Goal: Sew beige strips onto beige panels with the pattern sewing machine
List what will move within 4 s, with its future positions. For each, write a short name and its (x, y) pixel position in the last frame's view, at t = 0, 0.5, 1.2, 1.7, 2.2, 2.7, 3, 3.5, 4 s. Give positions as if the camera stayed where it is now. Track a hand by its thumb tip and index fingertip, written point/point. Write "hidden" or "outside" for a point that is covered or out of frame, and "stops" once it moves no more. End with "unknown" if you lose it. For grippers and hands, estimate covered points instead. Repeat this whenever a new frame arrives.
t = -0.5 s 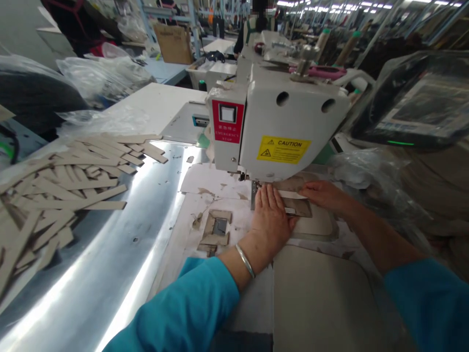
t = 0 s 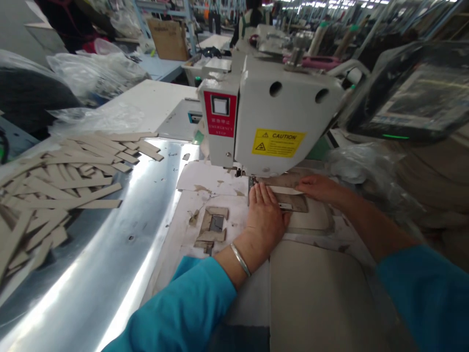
left hand: (287, 213)/(268, 187) (304, 215)/(298, 191) (303, 214)/(296, 191) (302, 213)/(293, 187) (302, 214)/(295, 188) (301, 213)/(294, 191) (301, 211)/(299, 194) (289, 210)/(271, 194) (276, 214)/(267, 194)

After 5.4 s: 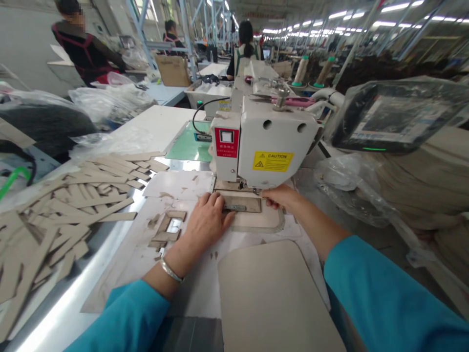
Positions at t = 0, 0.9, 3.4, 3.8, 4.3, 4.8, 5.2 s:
beige rounded panel: (273, 295) (273, 295) (293, 207) (293, 207) (290, 205) (291, 206) (286, 205)
beige strip: (240, 195) (277, 196) hidden hidden hidden hidden hidden
small gold metal ring: (264, 196) (301, 197) hidden hidden hidden hidden hidden
left hand: (235, 212)/(226, 205) (264, 222)/(259, 207) (299, 263)/(291, 235) (294, 263)/(282, 231) (290, 257)/(283, 230) (290, 252)/(282, 239) (288, 252)/(281, 237)
right hand: (262, 196)/(264, 197) (298, 197)/(301, 200) (317, 205)/(314, 200) (315, 205)/(311, 201) (322, 226)/(320, 204) (327, 240)/(320, 229) (319, 216)/(313, 206)

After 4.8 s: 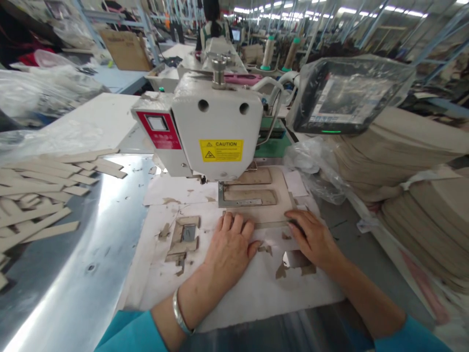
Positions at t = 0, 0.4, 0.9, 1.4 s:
right hand: (292, 225)/(285, 215) (286, 202)/(281, 193) (288, 202)/(279, 193) (305, 232)/(289, 219)

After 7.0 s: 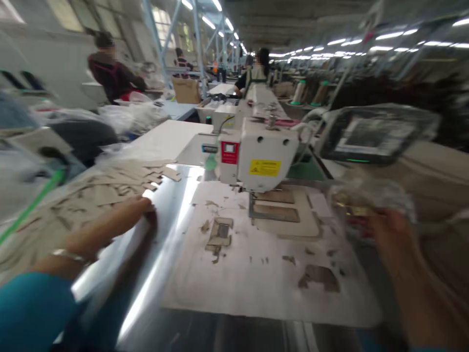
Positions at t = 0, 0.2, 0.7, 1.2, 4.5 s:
beige strip: (144, 202) (178, 202) (274, 227) (230, 242) (274, 204)
small gold metal ring: (361, 211) (336, 222) (292, 223) (288, 230) hidden
left hand: (149, 209)/(147, 215) (179, 203)/(177, 204) (271, 230)/(272, 229) (274, 230)/(272, 232) (285, 226)/(269, 204)
right hand: (366, 211)/(375, 212) (344, 220)/(338, 219) (292, 225)/(293, 228) (289, 228)/(287, 220) unknown

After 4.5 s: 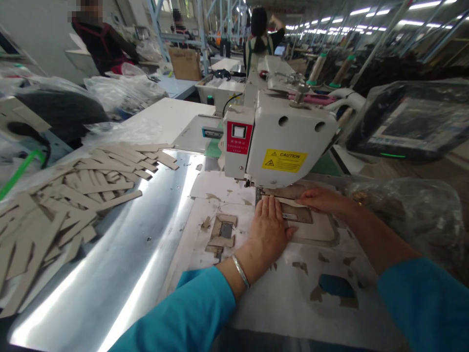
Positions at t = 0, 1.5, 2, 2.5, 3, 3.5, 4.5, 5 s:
small gold metal ring: hidden hidden (317, 197) (316, 201) (316, 205) (310, 203) (311, 203) (301, 201)
left hand: (295, 227)/(277, 200) (298, 222)/(297, 203) (299, 222)/(297, 203) (299, 222)/(296, 203) (299, 223)/(296, 203) (301, 221)/(301, 204) (282, 221)/(278, 207) (271, 217)/(268, 210)

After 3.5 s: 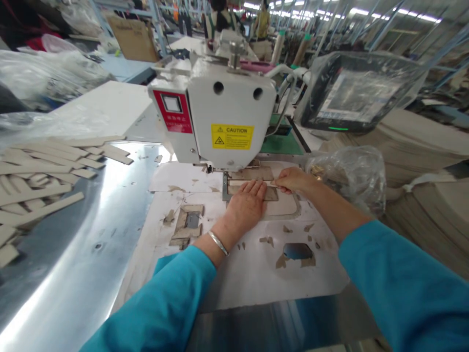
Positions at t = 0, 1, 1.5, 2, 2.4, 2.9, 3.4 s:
beige strip: (255, 183) (254, 183) (245, 182) (222, 181) (216, 177) (240, 179) (254, 179)
small gold metal ring: (276, 182) (277, 182) (268, 181) (246, 180) (239, 178) (262, 178) (276, 179)
left hand: (267, 200)/(267, 184) (250, 203)/(245, 190) (238, 201)/(236, 194) (217, 200)/(210, 196) (211, 196)/(204, 191) (226, 204)/(225, 192) (232, 220)/(234, 205)
right hand: (272, 184)/(278, 182) (276, 183)/(279, 184) (267, 183)/(273, 184) (245, 183)/(250, 185) (238, 179)/(240, 180) (260, 179)/(262, 182) (275, 179)/(277, 180)

